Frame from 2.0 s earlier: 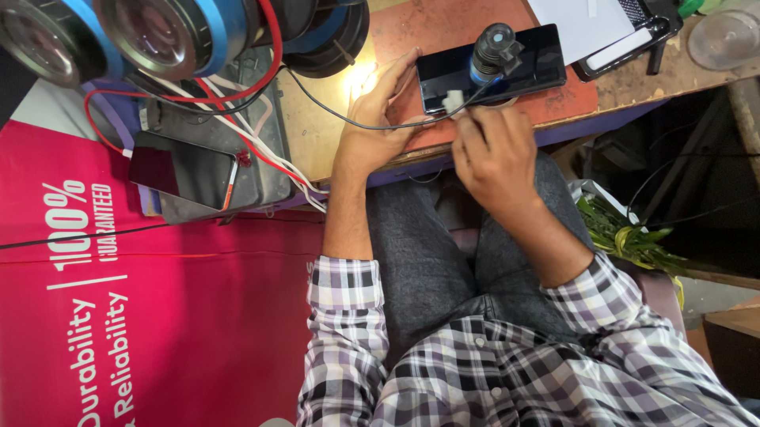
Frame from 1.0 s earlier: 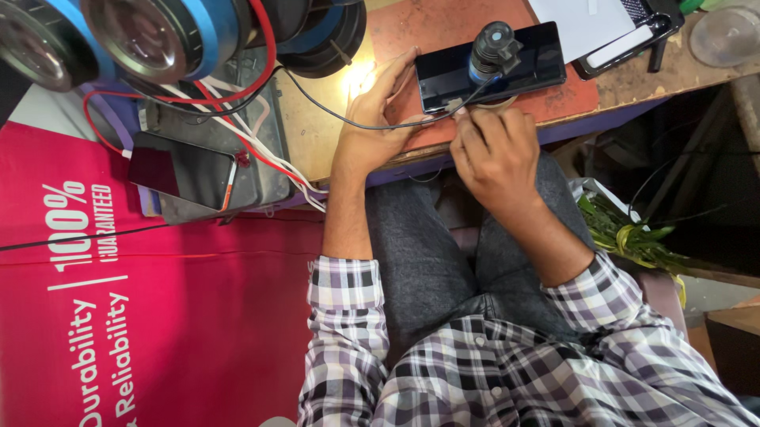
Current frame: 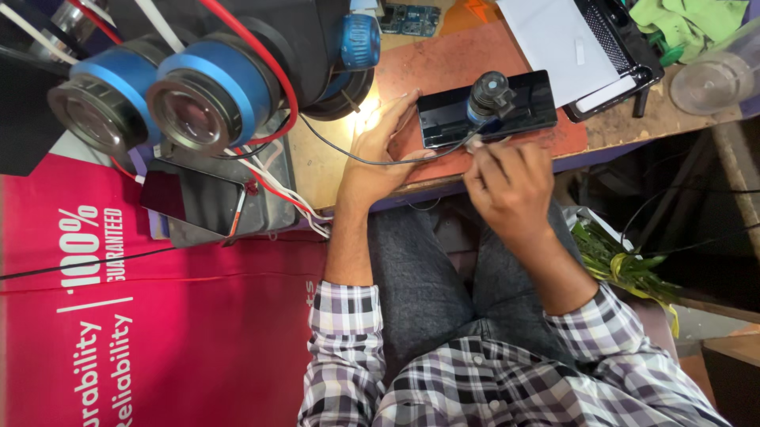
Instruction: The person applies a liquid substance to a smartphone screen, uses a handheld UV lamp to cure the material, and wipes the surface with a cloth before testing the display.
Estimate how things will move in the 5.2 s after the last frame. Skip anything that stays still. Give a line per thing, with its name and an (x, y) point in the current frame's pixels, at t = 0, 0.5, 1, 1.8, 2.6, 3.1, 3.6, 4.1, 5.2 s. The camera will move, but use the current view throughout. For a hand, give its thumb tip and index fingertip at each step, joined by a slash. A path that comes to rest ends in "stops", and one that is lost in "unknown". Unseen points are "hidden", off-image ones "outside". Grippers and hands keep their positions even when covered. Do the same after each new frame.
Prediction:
small grey-white wiping cloth: (474, 141) (484, 139) (545, 124) (588, 156) (603, 149) (523, 174) (521, 172) (537, 158) (566, 70)
black and blue corded UV lamp: (489, 97) (489, 97) (489, 97) (489, 97) (489, 97) (489, 97) (489, 97) (489, 97) (474, 119)
dark metal tweezers: hidden hidden hidden hidden hidden (407, 202) (359, 178) (313, 155) (313, 155)
left hand: (437, 159)/(415, 92) (435, 161)/(413, 95) (436, 161)/(416, 97) (430, 195)/(400, 155) (419, 199)/(407, 177) (397, 209)/(392, 207) (310, 242)/(304, 250) (342, 185)/(314, 180) (450, 177)/(403, 106)
right hand: (479, 160)/(477, 148) (493, 158)/(491, 146) (568, 132)/(564, 121) (567, 150)/(588, 153) (589, 145)/(596, 147) (497, 167)/(519, 165) (493, 165)/(516, 163) (536, 156)/(540, 148) (485, 141)/(466, 85)

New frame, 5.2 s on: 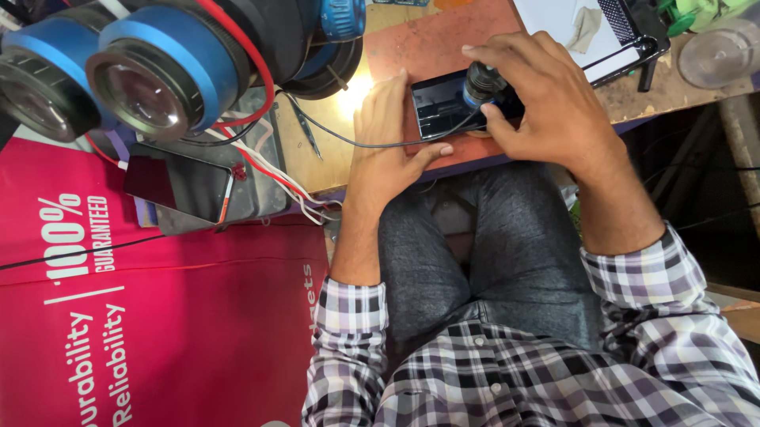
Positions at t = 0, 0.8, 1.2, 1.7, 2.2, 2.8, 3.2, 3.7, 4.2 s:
black and blue corded UV lamp: (482, 83) (448, 104) (441, 104) (440, 102) (442, 101) (443, 102) (453, 101) (490, 96) (497, 71)
left hand: (451, 151)/(402, 73) (450, 148)/(405, 75) (450, 153)/(409, 85) (450, 154)/(420, 100) (448, 157)/(418, 113) (450, 149)/(406, 82) (451, 148)/(411, 88) (451, 154)/(404, 97) (454, 151)/(403, 79)
right hand: (491, 111)/(472, 47) (460, 126)/(430, 72) (454, 127)/(422, 73) (455, 123)/(426, 68) (456, 122)/(427, 69) (456, 125)/(426, 70) (467, 122)/(438, 67) (491, 116)/(487, 54) (498, 96)/(501, 32)

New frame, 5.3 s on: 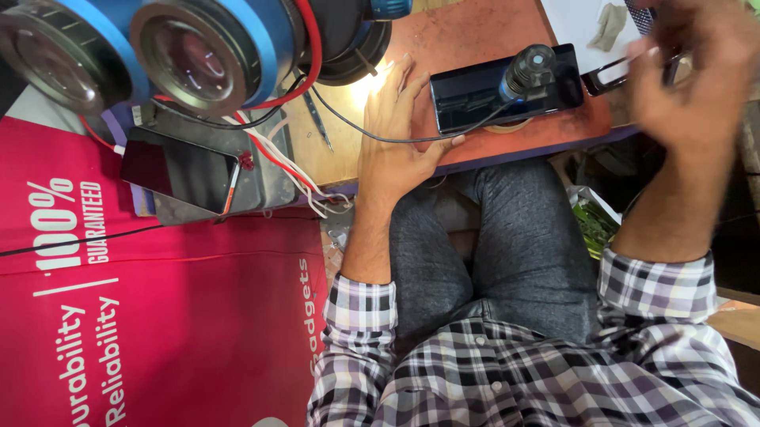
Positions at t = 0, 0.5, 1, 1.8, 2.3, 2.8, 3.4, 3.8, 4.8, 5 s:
small grey-white wiping cloth: (608, 26) (608, 26) (629, 74) (599, 120) (537, 130) (442, 99) (426, 109) (431, 130) (421, 101) (424, 98)
black and blue corded UV lamp: (527, 72) (527, 72) (527, 72) (473, 33) (393, 41) (405, 49) stops
left hand: (462, 140)/(424, 72) (462, 139)/(424, 71) (453, 197)/(417, 165) (484, 44)/(459, 4) (405, 40)/(396, 45) (464, 148)/(396, 80) (469, 139)/(419, 74) (453, 132)/(424, 74) (475, 140)/(429, 90) (476, 141)/(425, 89)
right hand: (628, 54)/(644, 20) (638, 45)/(640, 35) (645, 79)/(654, 80) (608, 121)/(611, 117) (536, 137)/(549, 134) (464, 101)/(459, 91) (454, 140)/(443, 109) (478, 146)/(450, 128) (460, 123)/(440, 99) (462, 118)/(439, 97)

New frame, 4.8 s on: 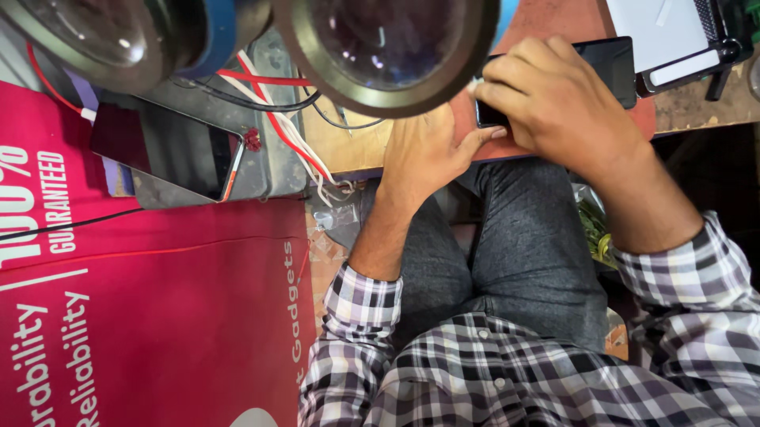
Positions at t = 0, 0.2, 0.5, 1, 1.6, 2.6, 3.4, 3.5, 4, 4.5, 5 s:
small grey-white wiping cloth: (473, 87) (474, 83) (476, 91) (472, 98) (470, 55) (585, 55) (520, 121) (501, 120) (599, 86) (557, 51) (521, 59)
left hand: (503, 133)/(457, 76) (504, 134)/(452, 74) (505, 133)/(449, 66) (501, 131)/(451, 66) (507, 131)/(447, 56) (502, 131)/(449, 52) (492, 131)/(452, 49) (481, 130)/(453, 47) (505, 132)/(455, 47) stops
right hand: (495, 114)/(477, 87) (496, 109)/(475, 84) (497, 123)/(483, 92) (494, 119)/(475, 94) (498, 70)/(483, 54) (617, 83)/(592, 67) (520, 150)/(515, 121) (505, 154)/(500, 123) (594, 128)/(592, 102) (552, 92)/(558, 53) (525, 104)/(531, 61)

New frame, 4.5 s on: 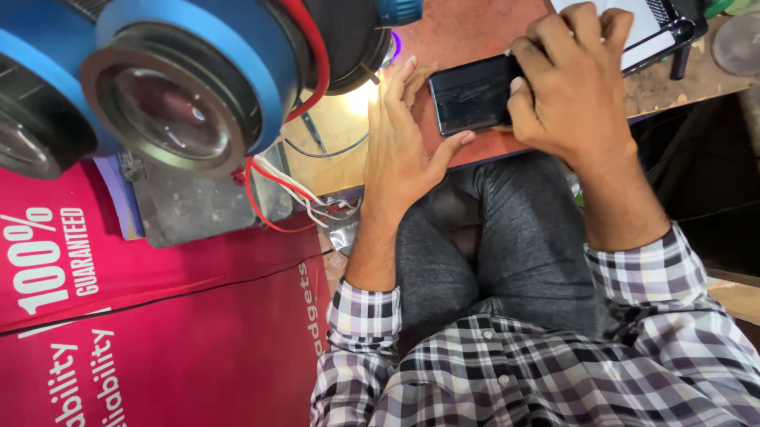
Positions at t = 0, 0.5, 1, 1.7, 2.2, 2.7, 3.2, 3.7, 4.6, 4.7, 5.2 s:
small grey-white wiping cloth: (509, 53) (475, 65) (546, 44) (611, 51) (608, 47) (604, 43) (600, 38) stops
right hand: (513, 91)/(513, 54) (489, 107)/(487, 65) (564, 88)/(563, 51) (631, 92)/(633, 50) (507, 142)/(500, 52) (505, 141)/(499, 50) (544, 141)/(586, 63) (507, 137)/(581, 43) (505, 144)/(519, 5) (507, 143)/(523, 4) (502, 142)/outside

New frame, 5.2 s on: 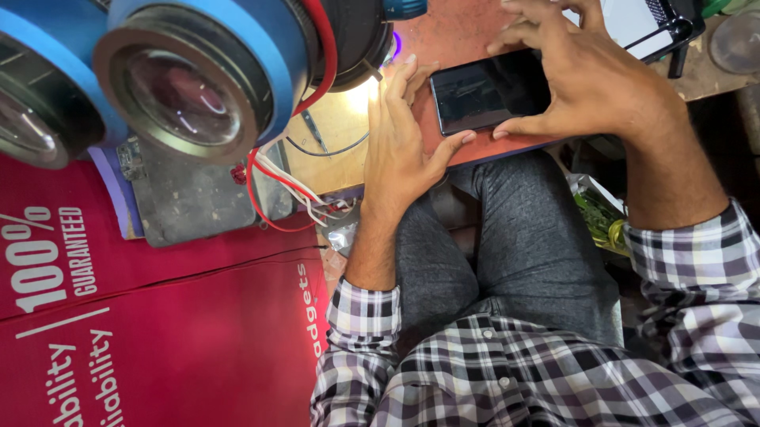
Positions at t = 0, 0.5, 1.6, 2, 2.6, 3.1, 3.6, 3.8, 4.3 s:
right hand: (501, 139)/outside (494, 136)/(475, 38) (491, 136)/(473, 23) (499, 139)/(502, 8) (496, 139)/(493, 12) (497, 140)/(493, 9) (497, 137)/(474, 28) (495, 136)/(474, 29) (495, 138)/(472, 34)

